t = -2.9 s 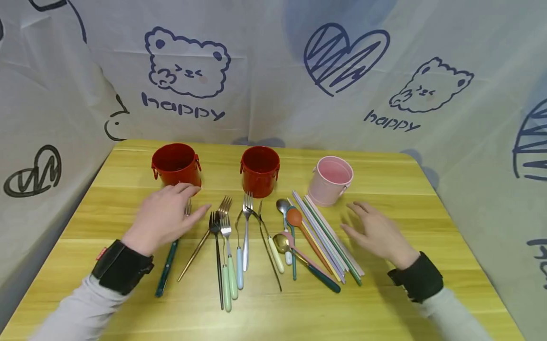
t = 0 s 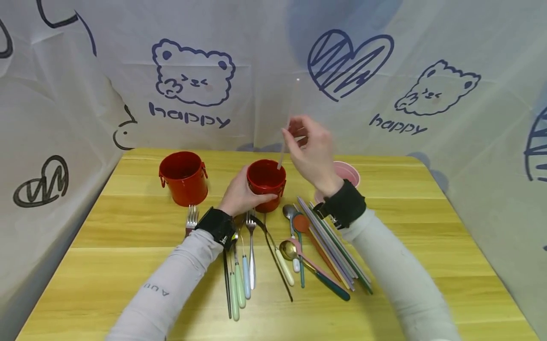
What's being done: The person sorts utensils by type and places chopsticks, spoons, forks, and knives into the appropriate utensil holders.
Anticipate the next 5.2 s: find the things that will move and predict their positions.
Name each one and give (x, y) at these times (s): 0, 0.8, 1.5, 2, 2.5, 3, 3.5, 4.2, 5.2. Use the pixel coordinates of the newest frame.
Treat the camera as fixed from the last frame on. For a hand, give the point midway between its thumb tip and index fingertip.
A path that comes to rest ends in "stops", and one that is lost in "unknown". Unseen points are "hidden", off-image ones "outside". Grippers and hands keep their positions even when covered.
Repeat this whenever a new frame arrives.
pale pink chopstick: (289, 127) (261, 157) stops
pale green chopstick: hidden hidden hidden hidden (334, 239) (334, 239) (335, 236) (336, 233) (333, 224)
right hand: (282, 132) (273, 162) (300, 186) (321, 215) (329, 228) (330, 230) (330, 233) (328, 231) (327, 219)

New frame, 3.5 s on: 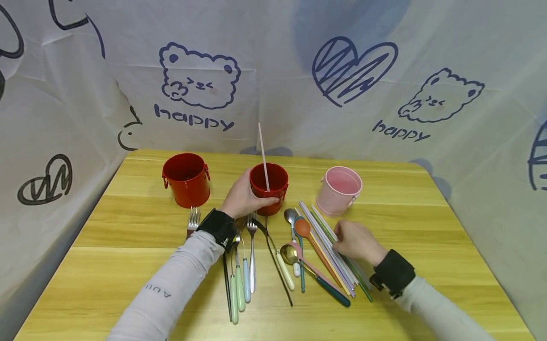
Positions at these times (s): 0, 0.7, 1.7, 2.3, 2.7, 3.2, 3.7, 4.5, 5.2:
pale green chopstick: (336, 241) (337, 238) (334, 229) (317, 203) (305, 171) (300, 136) (284, 146) (266, 160) (266, 160)
right hand: (331, 237) (329, 236) (328, 224) (312, 199) (300, 169) (295, 139) (280, 149) (281, 167) (295, 192)

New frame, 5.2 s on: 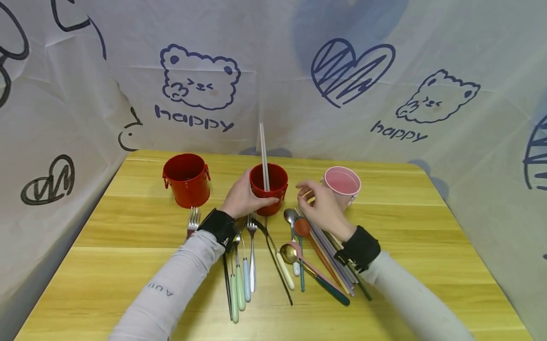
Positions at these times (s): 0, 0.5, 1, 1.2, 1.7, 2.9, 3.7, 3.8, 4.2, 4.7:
pale pink chopstick: (337, 243) (337, 243) (337, 243) (337, 243) (339, 242) (335, 235) (323, 217) (320, 214) (312, 192) (304, 155)
right hand: (294, 192) (309, 213) (331, 234) (334, 239) (335, 240) (330, 235) (320, 220) (317, 217) (309, 199) (299, 167)

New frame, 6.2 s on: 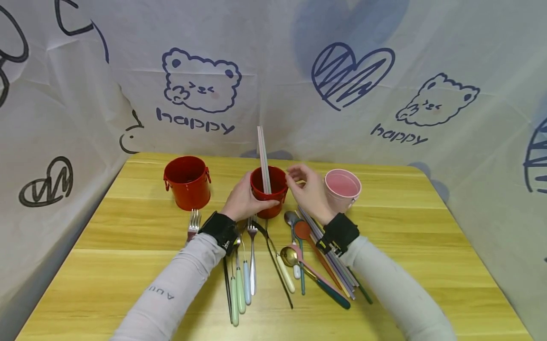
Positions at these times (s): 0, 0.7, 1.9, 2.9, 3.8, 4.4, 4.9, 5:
dark green chopstick: (354, 277) (354, 277) (354, 277) (354, 277) (342, 253) (343, 250) (342, 243) (340, 241)
right hand: (284, 174) (294, 199) (329, 232) (331, 248) (333, 247) (333, 245) (330, 236) (329, 233)

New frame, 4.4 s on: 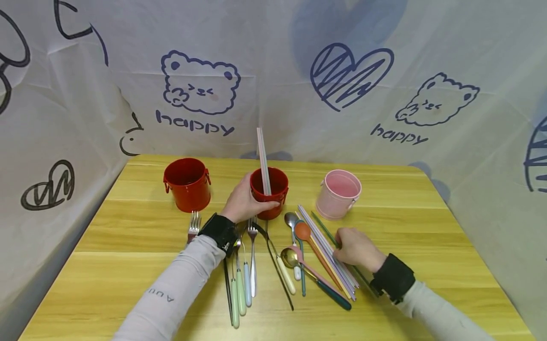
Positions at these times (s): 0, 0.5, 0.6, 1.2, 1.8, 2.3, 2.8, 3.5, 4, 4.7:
dark green chopstick: (343, 252) (341, 244) (339, 242) (327, 225) (305, 194) (290, 153) (280, 143) (270, 161) stops
right hand: (334, 246) (330, 236) (329, 234) (321, 218) (300, 190) (286, 154) (276, 148) (276, 169) (285, 182) (306, 210)

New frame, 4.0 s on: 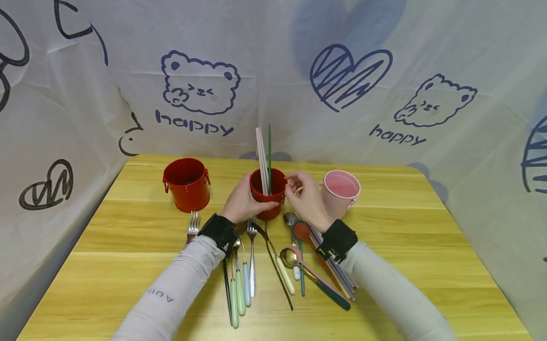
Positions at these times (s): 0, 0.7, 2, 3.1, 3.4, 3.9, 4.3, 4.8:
pink chopstick: (330, 249) (330, 249) (330, 246) (332, 242) (331, 237) (324, 223) (316, 203) (304, 177)
right hand: (284, 182) (305, 210) (325, 237) (323, 234) (323, 230) (317, 219) (309, 201) (298, 178)

